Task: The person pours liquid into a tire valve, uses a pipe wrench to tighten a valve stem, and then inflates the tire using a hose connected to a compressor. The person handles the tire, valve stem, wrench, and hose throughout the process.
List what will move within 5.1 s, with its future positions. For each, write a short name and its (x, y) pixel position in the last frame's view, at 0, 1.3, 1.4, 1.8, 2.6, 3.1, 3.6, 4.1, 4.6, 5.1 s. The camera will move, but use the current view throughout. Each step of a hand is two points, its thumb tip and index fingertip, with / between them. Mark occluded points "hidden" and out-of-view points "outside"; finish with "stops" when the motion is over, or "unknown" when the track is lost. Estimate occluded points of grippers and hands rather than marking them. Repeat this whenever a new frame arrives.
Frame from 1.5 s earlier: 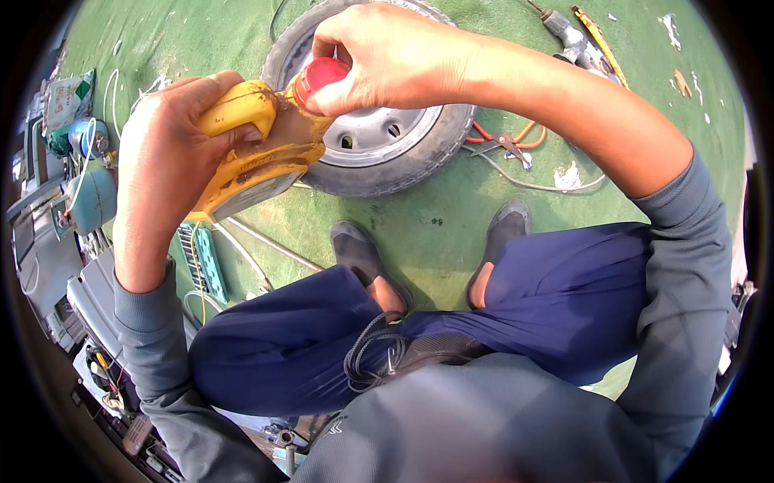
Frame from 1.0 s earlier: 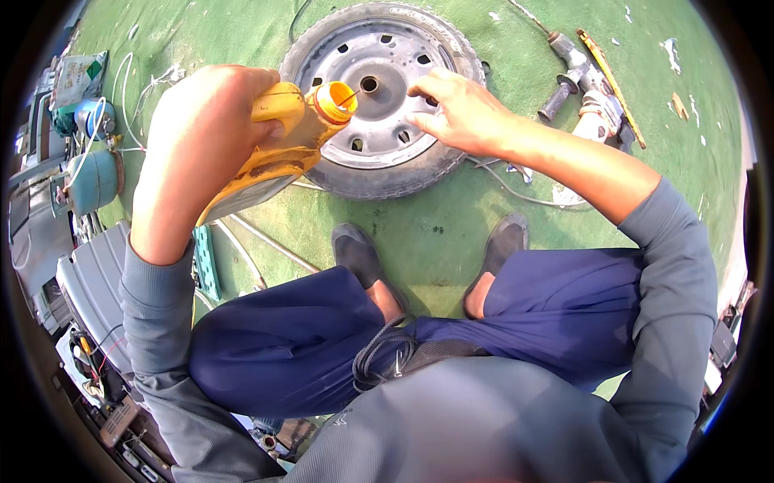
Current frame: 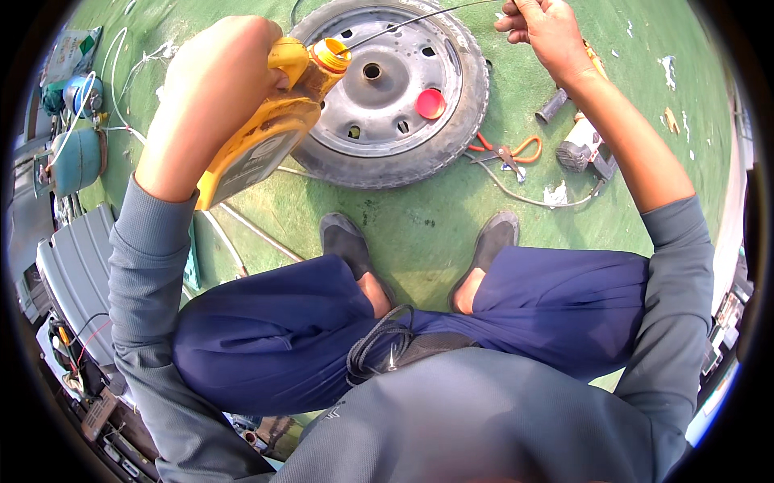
yellow plastic oil jug: (266, 127) (258, 132) (258, 131) (258, 133) (259, 133) (257, 136) (251, 138) (230, 160) (220, 166) (228, 161)
thin dark rod: (423, 17) (444, 38) (444, 38) (442, 35) (425, 16) (385, 78) (382, 87) (326, 80) (303, 62) (284, 68)
left hand: (272, 70)/(271, 40) (263, 79)/(254, 55) (263, 80)/(254, 56) (258, 80)/(253, 52) (259, 80)/(253, 56) (261, 78)/(255, 53) (288, 70)/(276, 39) (246, 88)/(233, 73) (223, 103)/(212, 101) (229, 111)/(212, 97)
right hand: (584, 66)/(572, 63) (523, 5)/(516, 11) (522, 4)/(516, 10) (522, 1)/(515, 6) (481, 120)/(483, 115) (435, 106)/(434, 101) (444, 123)/(443, 118) (364, 64)/(346, 63) (282, 8)/(278, 1) (253, 16)/(251, 8)

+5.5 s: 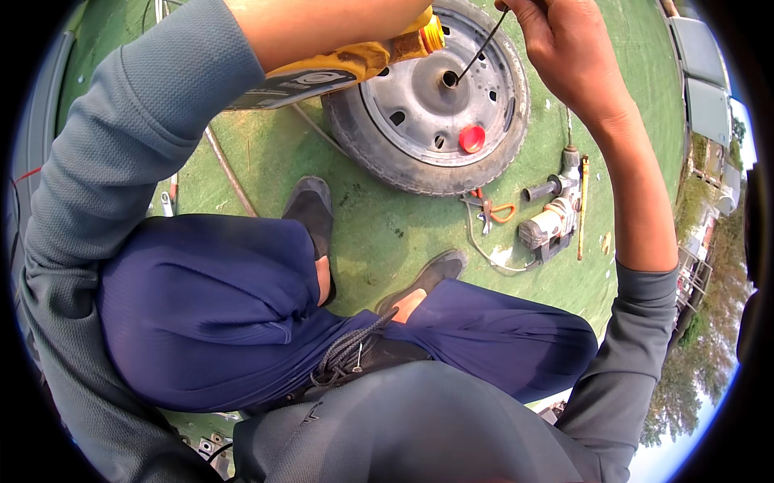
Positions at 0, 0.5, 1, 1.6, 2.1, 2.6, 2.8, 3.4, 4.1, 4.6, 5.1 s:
yellow plastic oil jug: (329, 70) (333, 69) (332, 66) (341, 71) (346, 68) (347, 67) stops
thin dark rod: (483, 46) (488, 51) (497, 47) (515, 61) (522, 80) (534, 95) (532, 92) (537, 95) (505, 81) (501, 70) (535, 44)
left hand: (389, 34)/outside (383, 43)/outside (355, 32)/(328, 0) (333, 43)/(299, 13) (397, 22)/outside (392, 18)/outside (394, 22)/outside (396, 25)/outside (401, 29)/(417, 3) (396, 28)/(408, 2) (391, 31)/(405, 5)
right hand: outside outside outside (558, 2)/(555, 8) (594, 57)/(589, 59) (599, 79)/(593, 81) (601, 82)/(593, 83) (608, 87)/(602, 87) (646, 112)/(634, 107) (562, 79)/(561, 79) (467, 134)/(489, 116)

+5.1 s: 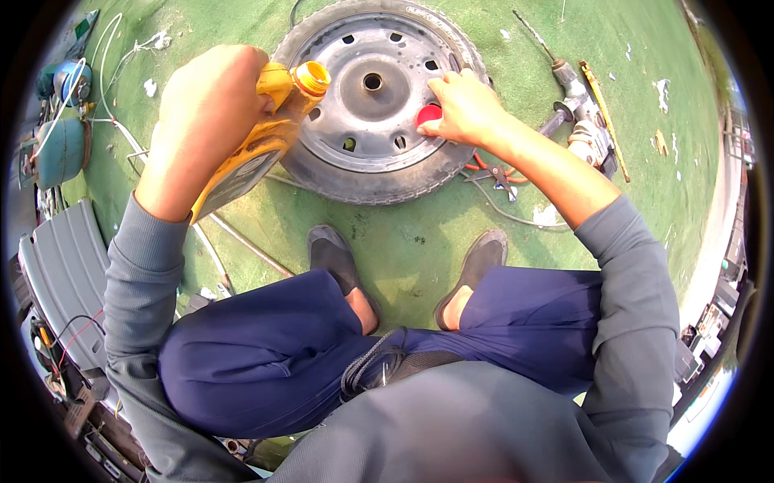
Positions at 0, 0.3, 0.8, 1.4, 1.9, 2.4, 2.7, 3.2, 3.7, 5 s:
yellow plastic oil jug: (256, 147) (263, 133) (256, 150) (249, 153) (226, 137) (206, 124) (223, 112) (228, 110) (238, 110) (199, 26)
red screw cap: (429, 117) (434, 119) (375, 53) (307, 78) (290, 72) (285, 40) (302, 33) (310, 27) (333, 22) outside
left hand: (263, 102)/(259, 74) (263, 108)/(255, 87) (261, 110)/(252, 89) (246, 116)/(238, 93) (220, 112)/(217, 76) (201, 87)/(202, 40) (211, 69)/(212, 20) (223, 70)/(221, 16) (228, 66)/(231, 11) (176, 50)/(144, 58)
right hand: (428, 118)/(442, 87) (431, 130)/(444, 106) (361, 72)/(379, 41) (303, 92)/(308, 59) (307, 80)/(271, 51) (273, 56)/(251, 45) (316, 41)/(272, 30) (331, 30)/(348, 25) (316, 51)/(332, 16) (483, 133)/(505, 136)

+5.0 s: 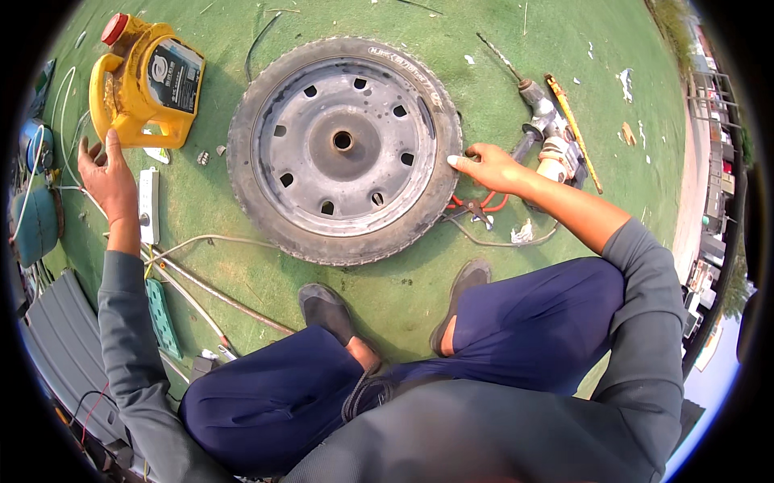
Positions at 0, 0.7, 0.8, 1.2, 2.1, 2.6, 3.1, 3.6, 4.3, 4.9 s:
wheel with rubber tire and gray rim: (345, 150) (284, 145) (248, 126) (349, 78) (462, 116) (460, 118) (458, 118) (462, 124) (465, 126) (469, 127)
orange-handled scissors: (475, 209) (475, 209) (475, 209) (475, 209) hidden hidden (382, 252) (250, 237) stops
left hand: (124, 128)/(94, 138) (168, 115)/(188, 113) (150, 47)/(167, 62) (510, 13)/outside (427, 230)/(420, 220) (443, 235)/(449, 212) (372, 260)/(375, 242) (275, 149)/(258, 160) (318, 101)/(311, 121) (216, 240)/(208, 232)
right hand: (452, 165)/(473, 160) (398, 180)/(395, 181) (383, 172)/(379, 167) (524, 46)/(492, 45) (557, 84)/(539, 91) (601, 146)/(596, 136) (551, 80)/(528, 88) (558, 105)/(537, 122) (547, 118)/(543, 143) (541, 141)/(546, 136)

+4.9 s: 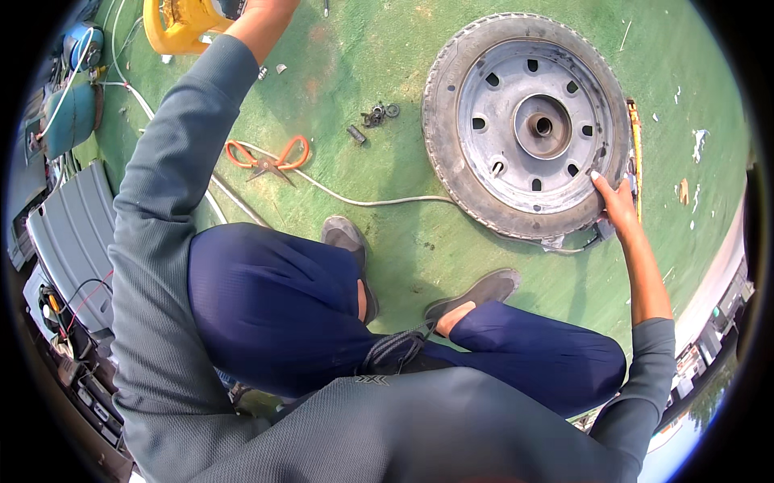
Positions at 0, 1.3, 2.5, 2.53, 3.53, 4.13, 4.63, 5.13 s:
wheel with rubber tire and gray rim: (530, 126) (511, 118) stops
yellow and black screwdriver: hidden (622, 140) (615, 130) (613, 139) (597, 140) (592, 140) stops
orange-yellow pipe wrench: (636, 145) (636, 145) (635, 159) (635, 159) (694, 201) (648, 201) (735, 257) hidden
left hand: (249, 173)/(243, 161) (587, 140)/(596, 122) (589, 149)/(591, 134) (589, 150)/(591, 135) (574, 147)/(577, 129) (572, 147)/(573, 131) (569, 145)/(572, 126) (564, 148)/(570, 129)
right hand: (592, 170)/(600, 165) (584, 170)/(593, 195) (630, 173)/(629, 175) (630, 174)/(629, 175) (667, 214)/(653, 221) (623, 243)/(613, 248) (677, 267)/(661, 270) unknown

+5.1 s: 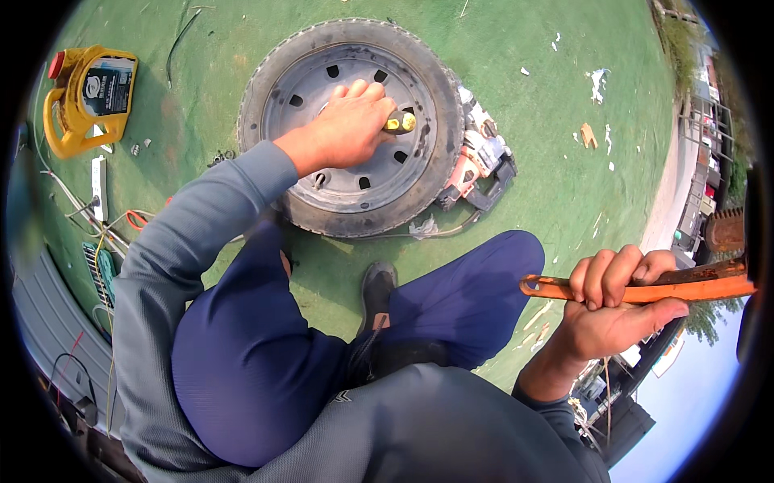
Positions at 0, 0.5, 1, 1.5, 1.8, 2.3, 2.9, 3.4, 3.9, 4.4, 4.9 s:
wheel with rubber tire and gray rim: (351, 127) (351, 127) (351, 127) (351, 127) (351, 127) (351, 127) (350, 126) (345, 121) (153, 113) (134, 134) (133, 131)
yellow and black screwdriver: (398, 123) (395, 119) (393, 119) (386, 115) (371, 136) (284, 115) (162, 101) (206, 47) hidden hidden hidden
orange-yellow pipe wrench: (689, 285) (679, 264) (676, 231) (622, 192) (434, 189) (552, 140) (500, 118) stops
left hand: (385, 139)/(387, 118) (384, 135)/(384, 115) (382, 135)/(383, 114) (377, 131)/(378, 112) (366, 140)/(370, 121) (261, 115)/(248, 88) (187, 101)/(183, 98) (213, 63)/(211, 44) unknown
right hand: (670, 300)/(621, 267) (671, 289)/(615, 266) (667, 262)/(609, 260) (616, 232)/(551, 245) (460, 202)/(440, 235) (550, 135)/(536, 152) (449, 116)/(461, 119) (427, 104)/(436, 91) (195, 262)/(188, 153) (171, 283)/(132, 209) (162, 287)/(126, 220)

